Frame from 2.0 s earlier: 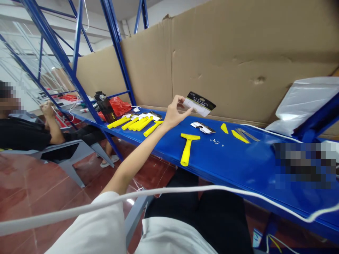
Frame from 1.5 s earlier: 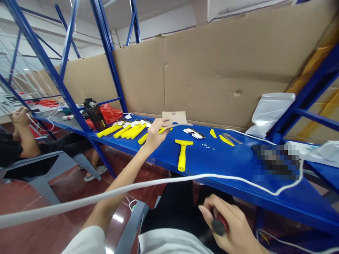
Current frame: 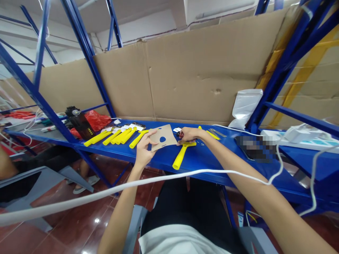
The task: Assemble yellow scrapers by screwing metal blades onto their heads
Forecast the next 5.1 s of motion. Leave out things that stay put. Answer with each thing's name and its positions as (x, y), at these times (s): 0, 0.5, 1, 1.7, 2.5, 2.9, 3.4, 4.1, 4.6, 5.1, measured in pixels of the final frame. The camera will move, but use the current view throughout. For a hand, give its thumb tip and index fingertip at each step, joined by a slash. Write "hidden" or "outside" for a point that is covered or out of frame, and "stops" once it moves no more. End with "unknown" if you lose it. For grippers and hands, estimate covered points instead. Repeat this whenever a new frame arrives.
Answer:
black and white packaging card: (163, 137) (165, 139) (168, 142) (165, 145) (161, 151) (166, 141) (170, 135) (171, 131) (173, 126) (163, 133)
yellow scraper: (182, 153) (181, 148) (185, 127) (180, 135) (172, 139) (171, 140) (163, 155) (165, 153) (167, 143) (165, 144)
red and black screwdriver: (180, 135) (189, 127) (202, 108) (190, 116) (189, 114) (187, 115) (184, 118) (187, 116) (190, 114) (186, 117)
left hand: (162, 145)/(157, 146) (164, 145)/(161, 147) (166, 146)/(162, 149) (163, 141)/(157, 132) (164, 146)/(154, 158) (172, 150)/(168, 154) (172, 137)/(167, 154) (173, 137)/(170, 148) (175, 140)/(169, 138) (174, 136)/(169, 139)
right hand: (175, 147)/(184, 139) (181, 138)/(192, 132) (189, 120)/(200, 116) (180, 128)/(188, 125) (178, 125)/(180, 125) (174, 129)/(178, 128) (174, 126)/(172, 128) (175, 127)/(180, 127) (176, 122)/(182, 122) (177, 119)/(174, 125)

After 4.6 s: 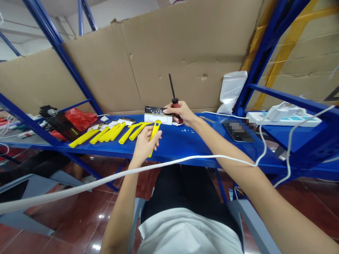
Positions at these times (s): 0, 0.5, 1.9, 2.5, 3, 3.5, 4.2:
black and white packaging card: (158, 116) (149, 124) (176, 131) (166, 130) (143, 112) (130, 120) (128, 121)
yellow scraper: (154, 134) (152, 136) (176, 150) (167, 156) (131, 131) (113, 131) (123, 131)
yellow scraper: (138, 131) (138, 131) (138, 131) (138, 131) (138, 131) (138, 131) (155, 120)
red and black screwdriver: (175, 102) (171, 106) (184, 103) (170, 112) (170, 109) (167, 118) (170, 111)
left hand: (163, 131)/(157, 130) (161, 127)/(157, 131) (176, 131)/(183, 146) (169, 134)/(166, 145) (142, 116)/(139, 123) (129, 122)/(127, 124) (155, 121)/(157, 123)
right hand: (161, 112)/(168, 111) (161, 108)/(161, 115) (178, 113)/(176, 115) (165, 126)/(166, 124) (159, 115)/(163, 116) (162, 122)/(165, 125) (160, 112)/(164, 115)

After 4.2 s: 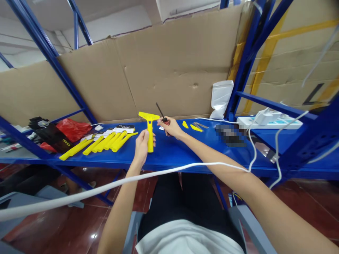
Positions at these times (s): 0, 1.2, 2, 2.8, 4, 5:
yellow scraper: (150, 129) (157, 136) (159, 138) (159, 139) (160, 141) (147, 148)
red and black screwdriver: (165, 119) (198, 121) (199, 120) (194, 120) (179, 113) (164, 132)
yellow plastic clamp plate: (196, 128) (196, 128) (196, 128) (195, 128) (173, 124) (158, 144)
metal blade strip: (199, 126) hidden hidden (189, 125) (168, 116) (161, 144)
left hand: (150, 130)/(151, 131) (161, 137)/(160, 137) (163, 139)/(162, 138) (163, 139)/(162, 138) (163, 141)/(162, 142) (158, 136)/(154, 139)
right hand: (155, 121)/(159, 123) (197, 130)/(199, 127) (198, 128)/(201, 126) (192, 129)/(195, 126) (168, 119)/(174, 121) (156, 142)/(156, 132)

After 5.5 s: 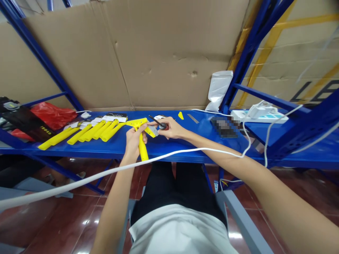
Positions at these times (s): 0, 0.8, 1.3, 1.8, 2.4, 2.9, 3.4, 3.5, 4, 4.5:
yellow scraper: (141, 138) (142, 139) (146, 140) (148, 141) stops
red and black screwdriver: (162, 126) (158, 127) (180, 99) (177, 100) (161, 118) stops
yellow plastic clamp plate: (150, 131) (148, 129) (166, 102) (164, 104) (155, 129) (156, 130) stops
metal blade strip: (154, 131) (165, 110) (173, 96) (167, 99) (153, 122) (153, 121) (157, 126) (158, 126) (161, 129) (161, 130)
left hand: (149, 124)/(145, 127) (152, 125)/(148, 127) (162, 131)/(156, 133) (161, 128)/(156, 134) (162, 130)/(159, 136) (162, 129)/(158, 139) (164, 132)/(159, 139) stops
right hand: (157, 132)/(147, 125) (155, 127)/(151, 129) (167, 96)/(171, 104) (165, 99)/(168, 105) (153, 129)/(153, 123) (153, 128)/(159, 124) (152, 128)/(159, 126) (152, 128)/(159, 126) (154, 126)/(154, 125) (152, 127)/(153, 125)

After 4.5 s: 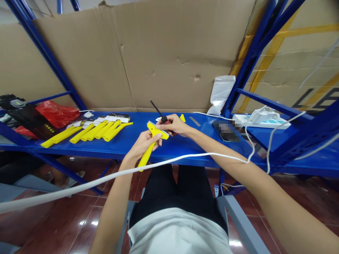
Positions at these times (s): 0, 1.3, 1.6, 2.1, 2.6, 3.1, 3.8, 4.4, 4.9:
yellow scraper: (151, 144) (153, 141) (152, 141) (152, 141) (153, 141) (153, 141) (150, 135) (161, 140) (161, 140)
red and black screwdriver: (164, 119) (167, 116) (167, 117) (166, 118) (167, 116) (167, 117) (185, 118) (186, 124) (188, 124)
metal blade strip: (163, 131) hidden hidden hidden hidden hidden (147, 115) (163, 121) (163, 121)
left hand: (164, 134)/(161, 141) (163, 131)/(160, 138) (163, 132)/(158, 138) (162, 133)/(158, 139) (162, 132)/(158, 139) (163, 133)/(159, 139) (154, 124)/(152, 132) (168, 127)/(164, 135) (167, 126)/(163, 134)
right hand: (155, 128)/(155, 127) (158, 126)/(161, 126) (158, 128)/(163, 128) (158, 130)/(162, 129) (159, 130)/(162, 127) (160, 129)/(162, 128) (180, 126)/(189, 121) (182, 133)/(185, 130) (184, 134)/(187, 130)

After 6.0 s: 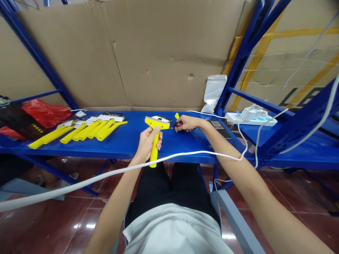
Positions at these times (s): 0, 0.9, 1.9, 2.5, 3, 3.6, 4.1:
yellow scraper: (155, 138) (157, 144) (159, 145) (159, 145) (158, 144) (153, 140) (156, 140)
red and black screwdriver: (178, 123) (185, 120) (179, 131) (178, 131) (178, 129) (171, 120) (173, 123)
left hand: (161, 125)/(158, 133) (169, 130)/(164, 138) (172, 134)/(168, 144) (171, 134)/(168, 144) (171, 132)/(167, 142) (158, 124)/(158, 134) (162, 127)/(161, 135)
right hand: (175, 132)/(180, 129) (178, 122)/(179, 124) (171, 135)/(174, 137) (166, 136)/(172, 137) (167, 133)/(175, 134) (170, 129)/(170, 126) (172, 129)/(170, 129)

